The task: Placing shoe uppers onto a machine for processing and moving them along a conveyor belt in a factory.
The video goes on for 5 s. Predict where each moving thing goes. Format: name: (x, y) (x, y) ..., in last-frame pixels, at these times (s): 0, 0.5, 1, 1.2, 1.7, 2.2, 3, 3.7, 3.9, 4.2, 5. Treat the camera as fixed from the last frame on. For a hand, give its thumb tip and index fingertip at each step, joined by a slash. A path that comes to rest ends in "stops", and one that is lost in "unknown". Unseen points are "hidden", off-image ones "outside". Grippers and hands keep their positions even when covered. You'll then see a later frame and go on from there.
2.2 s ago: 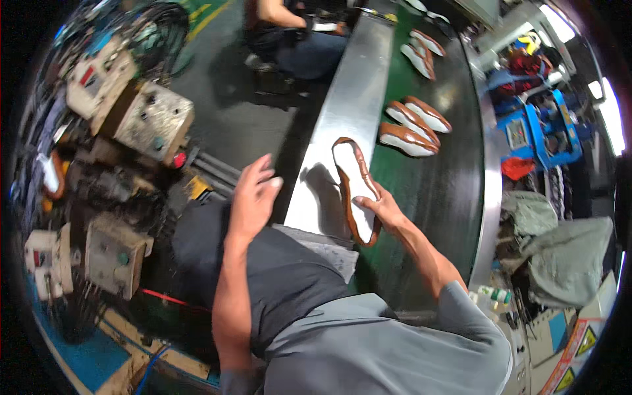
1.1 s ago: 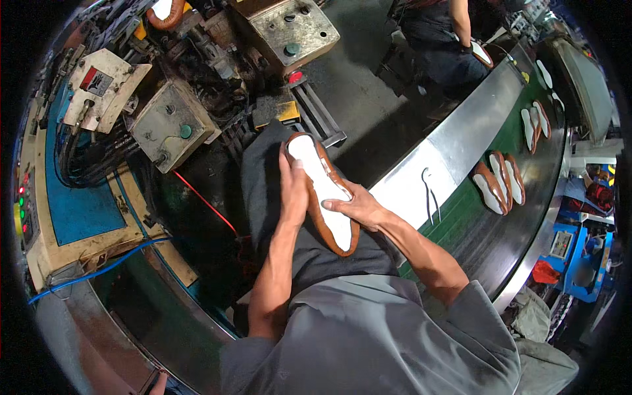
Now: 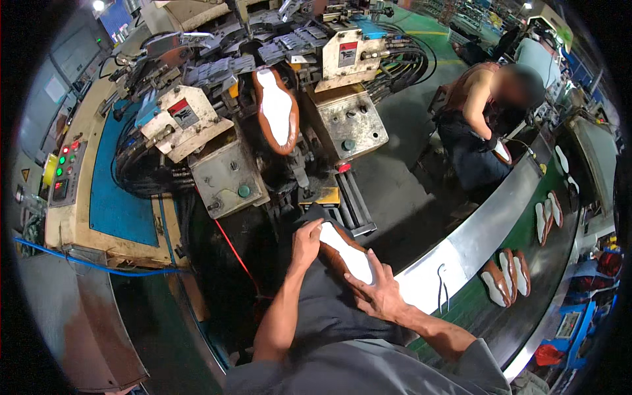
brown leather shoe with white insole: (275, 109) (278, 114) (242, 199) (260, 240) (281, 245) (288, 231) (314, 249) (242, 268) (188, 301) (161, 319) (140, 334)
brown leather shoe with white insole: (346, 257) (367, 190) (279, 101) (276, 105) (270, 99) (257, 79) (256, 86) stops
left hand: (320, 225)/(322, 220) (270, 109)/(273, 109) (237, 227)/(248, 210) (262, 257)/(262, 243) (283, 262)/(276, 248) (297, 264)/(279, 247) (323, 284)/(299, 256) (263, 295)/(237, 271) (209, 315)/(182, 305) (191, 340)/(172, 325) (188, 302)/(191, 307)
right hand: (361, 299)/(347, 276) (374, 248)/(368, 213) (290, 146)/(279, 114) (282, 151)/(275, 119) (271, 147)/(266, 113) (250, 95)/(250, 72) (313, 229)/(317, 215) (343, 261)/(341, 252) (352, 252)/(348, 250) (350, 241)/(348, 243) (353, 239)/(352, 242)

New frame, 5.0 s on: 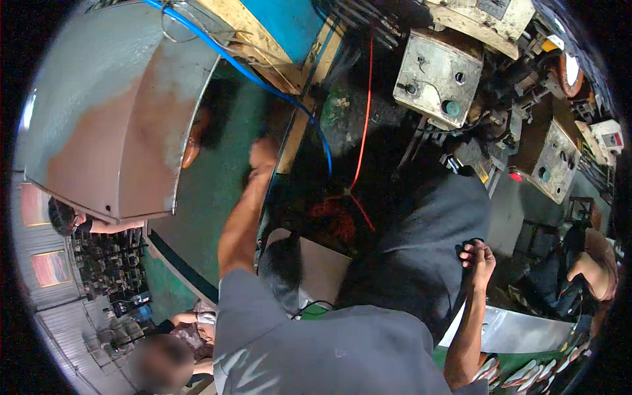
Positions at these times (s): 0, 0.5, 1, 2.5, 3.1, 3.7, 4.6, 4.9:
brown leather shoe with white insole: (479, 371) (479, 371) (479, 371) (453, 271) (458, 273) (446, 279) (423, 242) (425, 246)
left hand: (271, 142)/(269, 148) (461, 211)/(472, 211) (448, 206)/(458, 207) (472, 228)/(478, 212) (483, 239)/(492, 227) (454, 234)/(471, 235) (409, 190)/(412, 180) (427, 206)/(408, 175)
right hand: (481, 242)/(475, 241) (492, 311)/(490, 305) outside (467, 258)/(482, 233) (488, 249)/(495, 227) (480, 258)/(475, 236) (416, 289)/(409, 266) (410, 283)/(401, 263)

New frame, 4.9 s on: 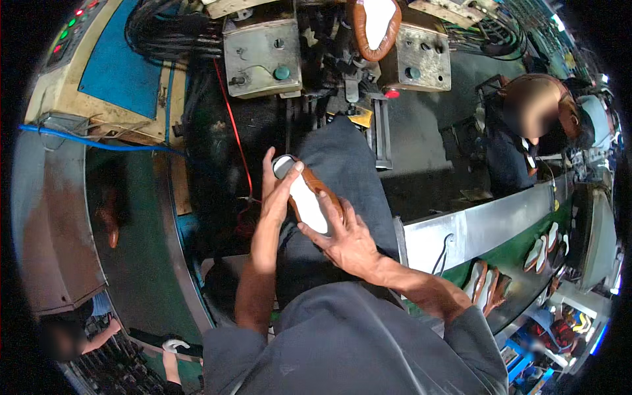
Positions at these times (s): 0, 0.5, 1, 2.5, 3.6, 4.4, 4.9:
brown leather shoe with white insole: (376, 22) (376, 22) (376, 22) (316, 138) (217, 151) (131, 188) (114, 213)
brown leather shoe with white insole: (307, 198) (313, 197) (400, 161) outside outside stops
left hand: (298, 165)/(274, 150) (291, 161)/(289, 150) (320, 37)/(316, 33) (307, 157)/(296, 135) (248, 171)/(223, 155) (145, 225)/(136, 210) (177, 188)/(174, 190)
right hand: (326, 240)/(301, 226) (331, 239)/(309, 224) (399, 209)/(400, 173) (357, 10)/outside (383, 70)/(373, 46) (425, 190)/(423, 189) (403, 167)/(401, 160)

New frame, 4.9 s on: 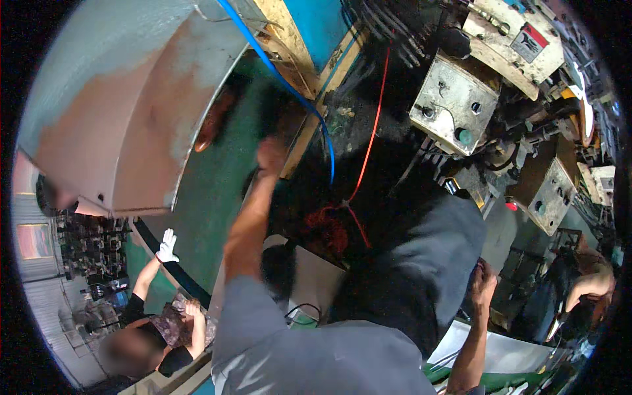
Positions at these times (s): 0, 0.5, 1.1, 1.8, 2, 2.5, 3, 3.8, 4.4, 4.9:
brown leather shoe with white insole: (585, 111) (585, 111) (585, 111) (585, 111) (585, 111) (585, 111) (585, 111) (559, 152) (489, 199) (498, 206)
brown leather shoe with white insole: hidden hidden (428, 381) (474, 323) (443, 298) (404, 270) (420, 269) (575, 240) (575, 146) (574, 118)
left hand: (286, 144)/(281, 144) (449, 238)/(460, 242) (443, 229)/(446, 232) (491, 285)/(497, 268) (449, 256)/(454, 226) (393, 215)/(395, 206) (404, 211)/(405, 204) (566, 135)/(559, 129) (463, 202)/(469, 166) (469, 180)/(477, 182)
right hand: (482, 272)/(484, 266) (462, 360)/(464, 357) (418, 382)/(431, 389) (462, 336)/(477, 312) (428, 309)/(449, 271) (395, 311)/(404, 280) (404, 308)/(400, 291) (540, 269)/(563, 247) (544, 170)/(562, 144) (554, 139)/(568, 115)

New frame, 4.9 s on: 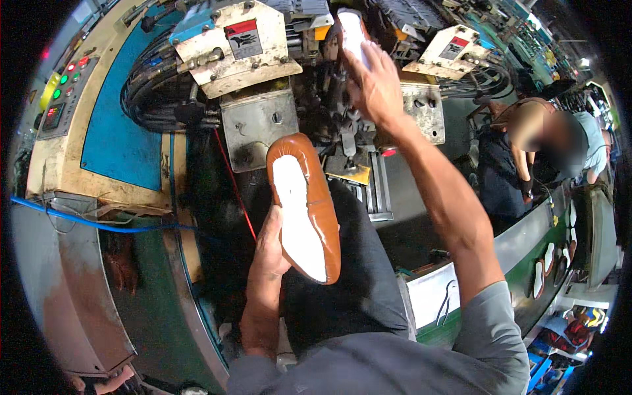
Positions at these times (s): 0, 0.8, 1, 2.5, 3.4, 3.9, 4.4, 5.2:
brown leather shoe with white insole: (303, 207) (315, 213) (320, 232) (146, 253) (135, 264) stops
brown leather shoe with white insole: (353, 44) (359, 14) (364, 25) stops
brown leather shoe with white insole: hidden hidden hidden hidden hidden (465, 338) (462, 343) (387, 291)
left hand: (270, 207)/(299, 190) (285, 208)/(329, 193) (294, 220)/(322, 203) (169, 274)/(153, 257) (164, 262)/(160, 263) (327, 225)/(334, 220) (320, 221)/(327, 216) (355, 267)/(357, 241)
right hand: (354, 81)/(347, 48) (351, 46)/(348, 20) (337, 170)/(329, 133) (411, 221)/(406, 221) (431, 268)/(427, 265) (465, 330)/(471, 330) (447, 336)/(462, 336) (374, 290)/(404, 240)

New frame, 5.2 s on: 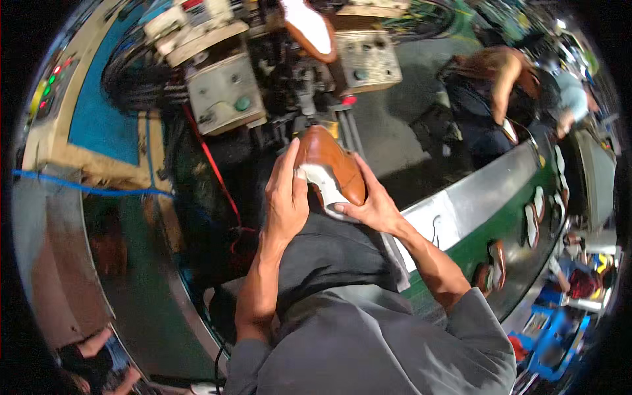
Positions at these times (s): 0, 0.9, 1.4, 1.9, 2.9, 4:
brown leather shoe with white insole: (308, 28) (308, 28) (308, 28) (308, 28) (308, 28) (281, 24)
brown leather shoe with white insole: (330, 173) (310, 207) (284, 185) (268, 199) (275, 189) (327, 10)
left hand: (304, 173)/(298, 142) (317, 226)/(306, 184) (260, 176)/(240, 147) (237, 181)/(237, 174) (138, 206)/(143, 202) (270, 50)/(275, 40)
right hand: (338, 208)/(360, 153) (315, 219)/(332, 170) (296, 208)/(297, 156) (305, 234)/(271, 223) (305, 233)/(276, 213) (337, 60)/(323, 24)

